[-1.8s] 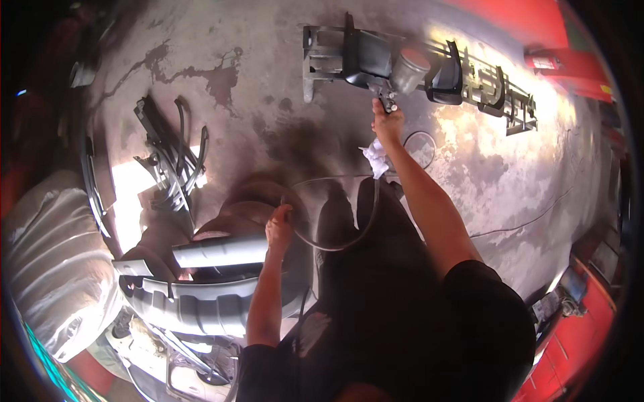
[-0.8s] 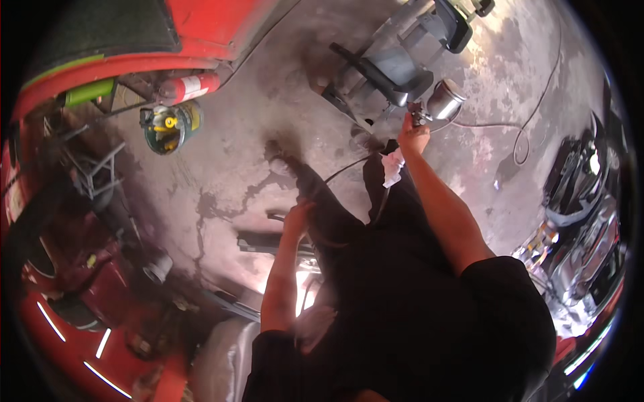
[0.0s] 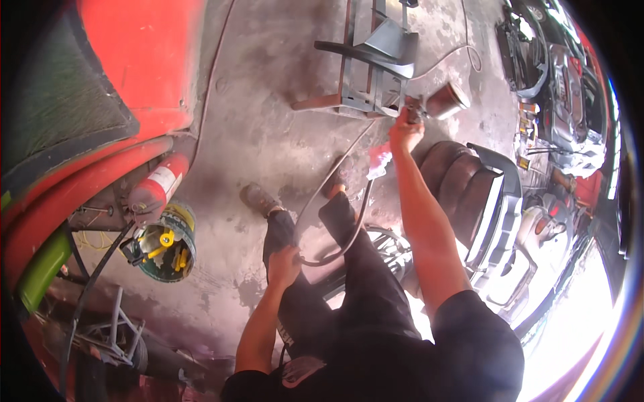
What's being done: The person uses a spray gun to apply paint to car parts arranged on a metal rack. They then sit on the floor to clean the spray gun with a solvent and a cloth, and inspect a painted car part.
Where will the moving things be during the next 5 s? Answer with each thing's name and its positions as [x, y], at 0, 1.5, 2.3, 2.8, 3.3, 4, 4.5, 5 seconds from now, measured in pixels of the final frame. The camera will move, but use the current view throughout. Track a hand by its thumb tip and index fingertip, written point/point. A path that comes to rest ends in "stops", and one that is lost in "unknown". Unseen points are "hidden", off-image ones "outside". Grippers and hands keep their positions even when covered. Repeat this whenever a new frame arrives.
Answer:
metal spray gun with paint cup: [423, 107] [421, 102] [461, 55] [438, 105] [429, 114] [369, 89] [418, 117] [519, 285]
round paint cup lid: [458, 94] [444, 76] [443, 74] [443, 73] [439, 86] [393, 58] [444, 86] [556, 280]
long air hose: [327, 260] [326, 248] [410, 221] [405, 242] [358, 250] [314, 277] [309, 267] [419, 309]
left hand: [299, 261]/[297, 250] [307, 245]/[305, 236] [401, 228]/[398, 222] [394, 240]/[391, 235] [349, 248]/[346, 240] [300, 276]/[302, 267] [291, 265]/[293, 258] [315, 248]/[319, 228]
right hand: [399, 107]/[402, 108] [407, 111]/[407, 113] [458, 61]/[459, 60] [441, 119]/[439, 114] [427, 129]/[425, 123] [356, 100]/[360, 101] [400, 131]/[404, 127] [493, 301]/[491, 287]

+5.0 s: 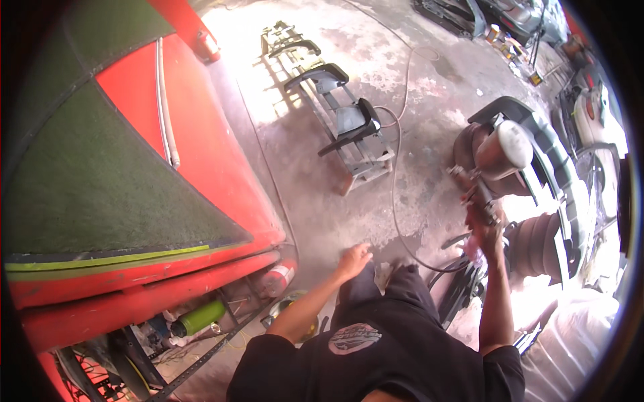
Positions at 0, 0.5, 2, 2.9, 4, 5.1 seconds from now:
metal spray gun with paint cup: [483, 181] [407, 301] [416, 331] [418, 325] [460, 183] outside
round paint cup lid: [515, 144] [413, 293] [437, 343] [438, 336] [471, 149] outside
long air hose: [404, 243] [445, 253] [453, 301] [459, 284] [461, 120] [452, 17]
left hand: [369, 257]/[367, 246] [408, 310]/[406, 271] [426, 363]/[447, 325] [425, 350]/[448, 328] [476, 174]/[478, 142] [414, 45]/[404, 40]
right hand: [466, 208]/[462, 201] [411, 318]/[413, 301] [419, 344]/[422, 331] [416, 340]/[421, 326] [472, 204]/[468, 182] outside

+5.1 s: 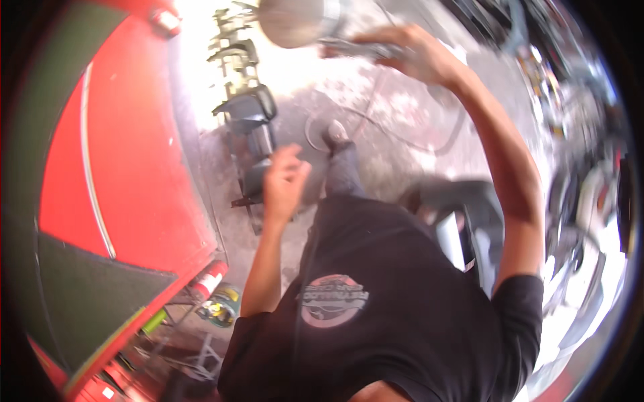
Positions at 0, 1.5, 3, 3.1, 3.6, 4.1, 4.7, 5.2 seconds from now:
metal spray gun with paint cup: [337, 40] outside outside outside outside [219, 1] [202, 6] [202, 15]
round paint cup lid: [290, 20] outside outside outside outside [210, 13] [187, 17] [206, 15]
long air hose: [402, 139] [289, 83] outside outside outside outside outside outside
left hand: [306, 169]/[296, 151] [322, 75]/[323, 75] outside outside outside outside outside outside
right hand: [378, 63]/[358, 41] outside outside outside outside outside outside/[209, 2] [209, 8]/[209, 12]

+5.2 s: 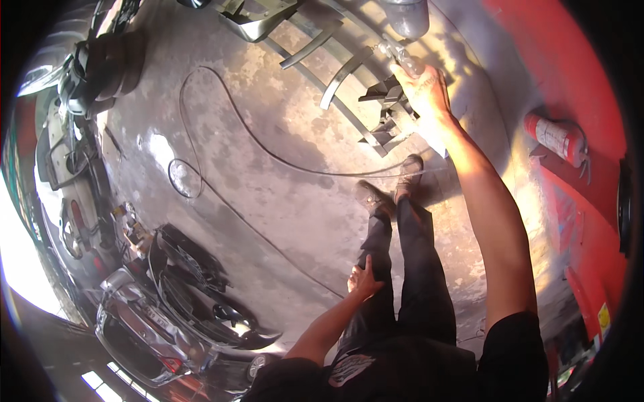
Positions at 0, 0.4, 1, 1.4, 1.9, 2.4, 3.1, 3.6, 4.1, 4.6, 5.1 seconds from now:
metal spray gun with paint cup: [402, 48] [318, 90] [370, 19] [281, 76] [318, 84] [432, 71] [447, 82] [402, 144] [441, 125] [447, 86] [272, 74]
round paint cup lid: [362, 33] [293, 42] [264, 38] [246, 36] [305, 32] [450, 14] [411, 55] [385, 86] [438, 68] [479, 40] [251, 28]
long air hose: [257, 141] [251, 143] [245, 156] [243, 157] [244, 158] [248, 161] [260, 163] [290, 160] [298, 155] [264, 162] [227, 144]
left hand: [382, 284]/[366, 255] [384, 283]/[367, 254] [389, 284]/[372, 256] [390, 283]/[372, 257] [387, 284]/[370, 257] [386, 284]/[369, 257] [378, 285]/[365, 260] [394, 288]/[378, 264] [405, 292]/[391, 272] [381, 293]/[366, 274] [336, 274]/[320, 248]
right hand: [393, 68]/[400, 67] [321, 120]/[332, 110] [355, 43]/[369, 49] [285, 101]/[305, 102] [316, 105]/[326, 102] [407, 88]/[421, 88] [427, 100]/[436, 99] [407, 169]/[414, 167] [441, 155]/[442, 153] [425, 104]/[430, 103] [272, 101]/[290, 90]

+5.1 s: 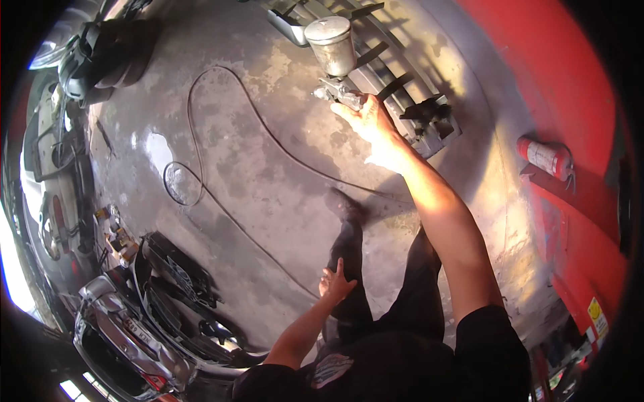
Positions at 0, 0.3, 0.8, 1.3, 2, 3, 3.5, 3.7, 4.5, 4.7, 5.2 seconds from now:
metal spray gun with paint cup: [337, 78] [397, 36] [379, 79] [399, 139] [401, 168] [368, 68] [314, 71] [346, 15] [365, 19] [336, 57] [388, 70]
round paint cup lid: [327, 29] outside [374, 30] [388, 93] [417, 121] [427, 66] [355, 87] [391, 24] [378, 61] [375, 69] [424, 88]
long air hose: [277, 141] [259, 137] [254, 138] [273, 146] [248, 143] [222, 58] [231, 35] [236, 20] [251, 27] [255, 38] [263, 56]
left hand: [356, 283]/[339, 259] [347, 282]/[332, 256] [342, 277]/[330, 253] [351, 282]/[336, 259] [224, 259]/[225, 249] [145, 126]/[151, 119] [152, 62]/[175, 41] [149, 51]/[176, 31] [149, 40]/[180, 23] [151, 40]/[182, 23] [154, 46]/[182, 26]
right hand: [338, 104]/[348, 98] [373, 51]/[387, 56] [366, 99]/[378, 99] [397, 166]/[406, 156] [386, 183]/[396, 188] [341, 53]/[339, 73] [298, 56]/[295, 70] [322, 7]/[321, 22] [349, 11]/[347, 31] [317, 49]/[311, 60] [360, 61]/[358, 74]

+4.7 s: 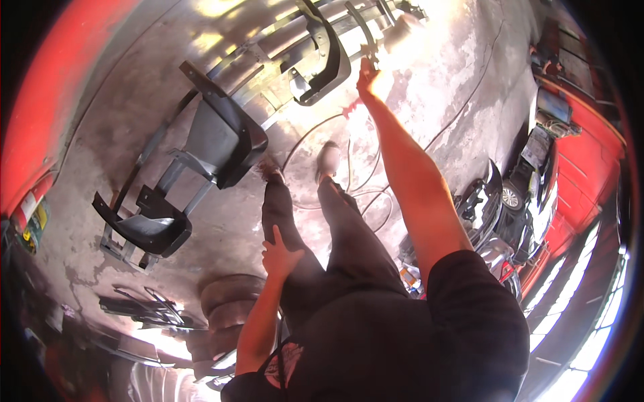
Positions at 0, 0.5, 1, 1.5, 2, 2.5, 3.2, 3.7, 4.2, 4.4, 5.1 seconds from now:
metal spray gun with paint cup: [377, 46] [395, 13] [433, 85] [405, 34] [364, 36] [355, 40] [338, 88] [320, 105] [227, 65] [248, 138] [275, 204]
round paint cup lid: [413, 23] outside [460, 71] [420, 35] outside outside [308, 46] [288, 63] [219, 97] [188, 118] [234, 176]
long air hose: [317, 125] [345, 113] [361, 113] [364, 116] [381, 120] [374, 126] [370, 130] [346, 151] [355, 143] [337, 187] [378, 148]
left hand: [303, 255]/[272, 225] [310, 247]/[278, 222] [322, 244]/[290, 219] [325, 242]/[294, 220] [336, 237]/[307, 223] [352, 238]/[327, 231] [354, 241]/[331, 236] [358, 240]/[338, 235] [371, 245]/[353, 241] [370, 246]/[352, 241] [349, 261]/[332, 254]
right hand: [362, 60]/[365, 68] [382, 29]/[386, 35] [419, 81]/[423, 85] [392, 52]/[399, 45] [367, 54]/[373, 47] [363, 60]/[364, 51] [353, 110]/[352, 102] [331, 125]/[328, 113] [232, 81]/[241, 67] [270, 158]/[262, 143] [291, 224]/[286, 210]

